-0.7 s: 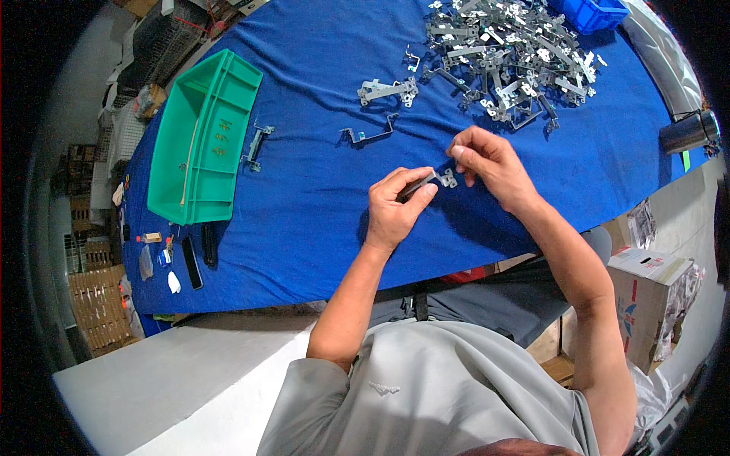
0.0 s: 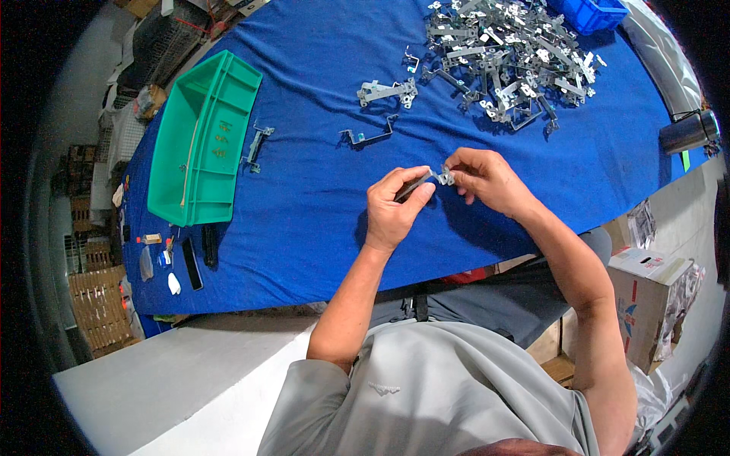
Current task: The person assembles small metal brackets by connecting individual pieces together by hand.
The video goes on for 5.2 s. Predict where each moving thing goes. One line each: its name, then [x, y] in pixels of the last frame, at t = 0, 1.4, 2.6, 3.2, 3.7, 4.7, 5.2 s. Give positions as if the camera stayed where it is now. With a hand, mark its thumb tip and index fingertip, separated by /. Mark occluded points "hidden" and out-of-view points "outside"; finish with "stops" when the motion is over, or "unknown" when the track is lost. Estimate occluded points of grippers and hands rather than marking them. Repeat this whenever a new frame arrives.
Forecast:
left hand: [429, 185]/[427, 172] [427, 178]/[421, 163] [429, 179]/[422, 165] [421, 176]/[415, 161] [430, 180]/[425, 166] [428, 180]/[422, 165] [424, 177]/[418, 162]
right hand: [448, 174]/[445, 174] [446, 170]/[444, 167] [445, 172]/[444, 170] [446, 177]/[447, 181] [448, 166]/[449, 162] [451, 156]/[452, 158] [445, 175]/[448, 174]

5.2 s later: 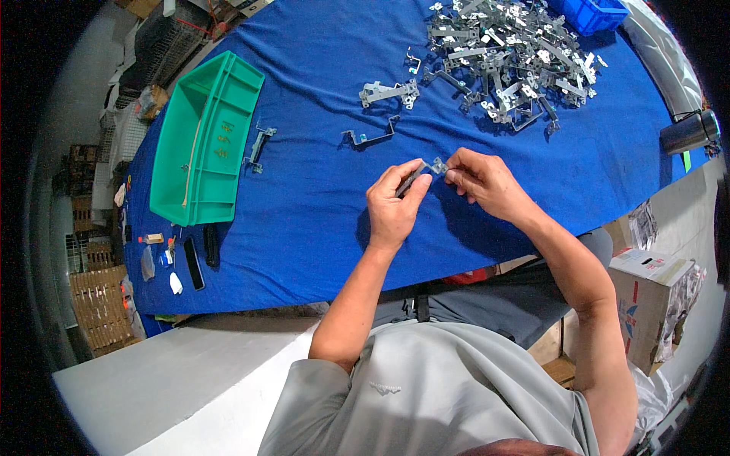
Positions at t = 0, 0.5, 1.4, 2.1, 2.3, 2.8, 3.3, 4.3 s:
small metal bracket: [416, 174] [420, 177] [423, 178] [416, 174] [419, 176] [326, 154] [253, 152] [253, 152]
left hand: [426, 178]/[420, 163] [429, 179]/[422, 165] [433, 181]/[427, 166] [426, 177]/[420, 163] [430, 179]/[424, 165] [334, 160]/[326, 151] [335, 161]/[323, 148] [438, 182]/[440, 177]
right hand: [447, 175]/[450, 175] [454, 156]/[453, 159] [448, 171]/[449, 165] [447, 173]/[449, 176] [445, 170]/[444, 172] [456, 156]/[460, 160] [454, 165]/[455, 160] [488, 306]/[491, 301]

